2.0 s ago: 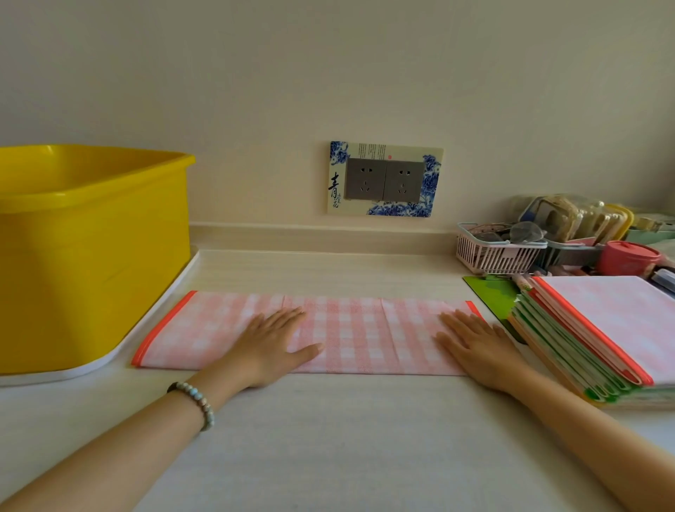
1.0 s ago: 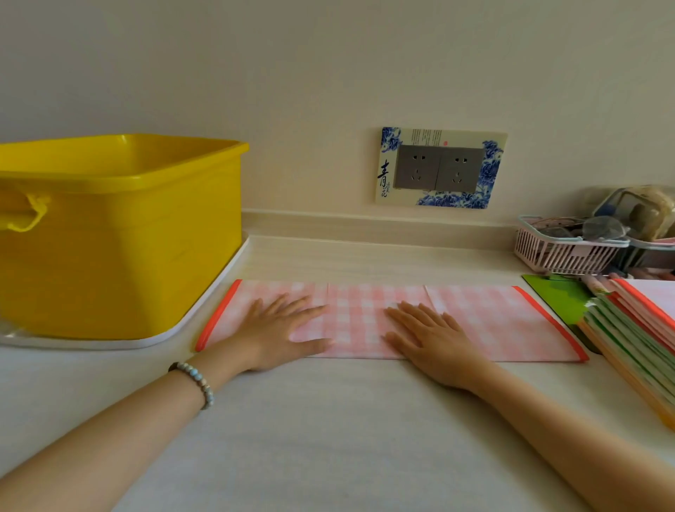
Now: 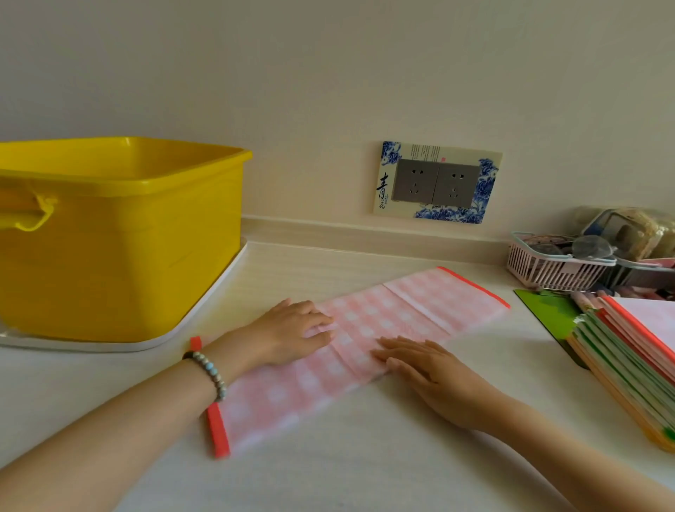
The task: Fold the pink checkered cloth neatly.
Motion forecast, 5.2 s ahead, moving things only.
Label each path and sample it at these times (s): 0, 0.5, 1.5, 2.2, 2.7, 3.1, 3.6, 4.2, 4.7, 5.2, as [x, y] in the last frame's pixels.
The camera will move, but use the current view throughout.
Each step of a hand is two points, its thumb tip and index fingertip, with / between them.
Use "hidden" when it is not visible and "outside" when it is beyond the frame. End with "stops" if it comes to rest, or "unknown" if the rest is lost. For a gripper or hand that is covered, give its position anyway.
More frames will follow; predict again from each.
pink checkered cloth: [364, 333] [387, 335] [391, 345] [391, 319] [389, 307] [388, 306] [390, 305] [393, 304] [391, 303] [391, 309]
left hand: [332, 331]/[337, 315] [358, 369]/[365, 341] [332, 487]/[353, 359] [329, 354]/[342, 339] [346, 336]/[332, 307] [383, 373]/[391, 344] [384, 379]/[396, 344] [385, 385]/[394, 346] [386, 387]/[395, 345] [370, 374]/[383, 336]
right hand: [389, 359]/[368, 348] [433, 333]/[415, 325] [470, 394]/[434, 375] [444, 329]/[449, 349] [429, 320]/[438, 329] [430, 320]/[442, 309] [410, 377]/[388, 345] [476, 389]/[447, 356] [437, 359]/[418, 341] [455, 361]/[432, 354]

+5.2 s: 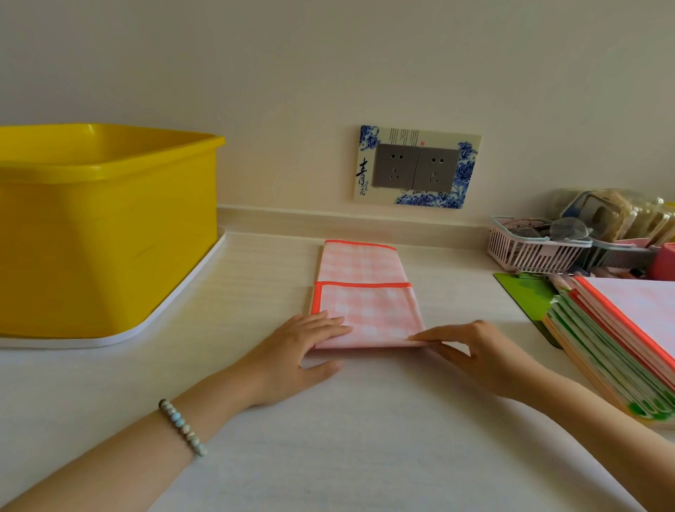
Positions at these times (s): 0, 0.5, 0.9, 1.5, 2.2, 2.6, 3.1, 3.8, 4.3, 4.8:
pink checkered cloth: [365, 296] [366, 331] [367, 347] [380, 291] [367, 304] [362, 307] [355, 309] [364, 312] [362, 315] [368, 311]
left hand: [345, 362]/[359, 323] [309, 358]/[365, 340] [318, 394]/[362, 377] [321, 330]/[321, 330] [332, 286]/[333, 264] [333, 299]/[333, 278] [334, 298]/[334, 276] [342, 287]/[340, 266] stops
right hand: [430, 345]/[408, 339] [454, 409]/[425, 358] [430, 394]/[392, 358] [422, 323]/[417, 331] [404, 310]/[421, 305] [375, 284]/[375, 267] [358, 299]/[373, 278] [377, 295]/[388, 272] [353, 284]/[363, 267] [384, 284]/[399, 268]

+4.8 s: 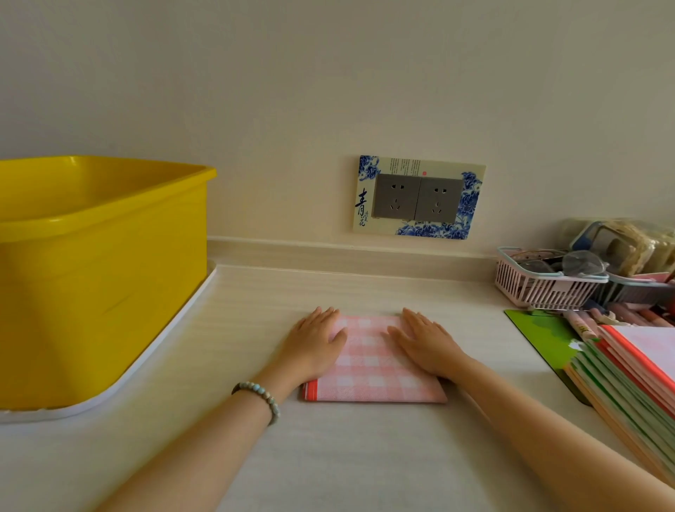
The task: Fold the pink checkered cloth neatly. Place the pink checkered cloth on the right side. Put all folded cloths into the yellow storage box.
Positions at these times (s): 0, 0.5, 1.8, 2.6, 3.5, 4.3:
pink checkered cloth: [371, 357] [371, 355] [490, 292] outside outside [457, 340]
stack of folded cloths: [633, 391] [633, 391] [633, 391] [633, 391] outside [444, 396]
left hand: [344, 326]/[339, 302] [343, 354]/[309, 312] [412, 286]/[419, 300] outside outside/[668, 382] [405, 315]/[421, 335]
right hand: [389, 326]/[403, 307] [420, 339]/[418, 336] [522, 267]/[518, 257] outside outside [495, 338]/[501, 355]

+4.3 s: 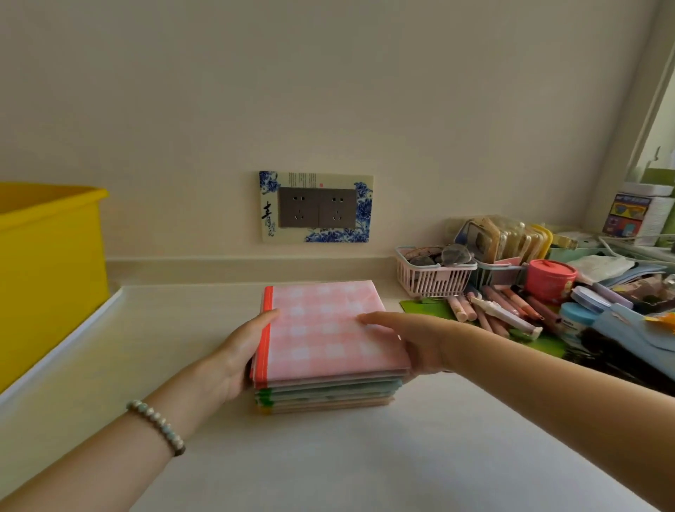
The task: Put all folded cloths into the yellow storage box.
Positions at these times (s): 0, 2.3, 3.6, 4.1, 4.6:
pink checkered cloth: [327, 329] [100, 65] hidden hidden [6, 293]
stack of folded cloths: [327, 382] [106, 86] hidden hidden [7, 319]
left hand: [281, 312]/[298, 330] [48, 34]/[61, 72] unknown
right hand: [355, 324]/[366, 338] [129, 41]/[118, 65] unknown

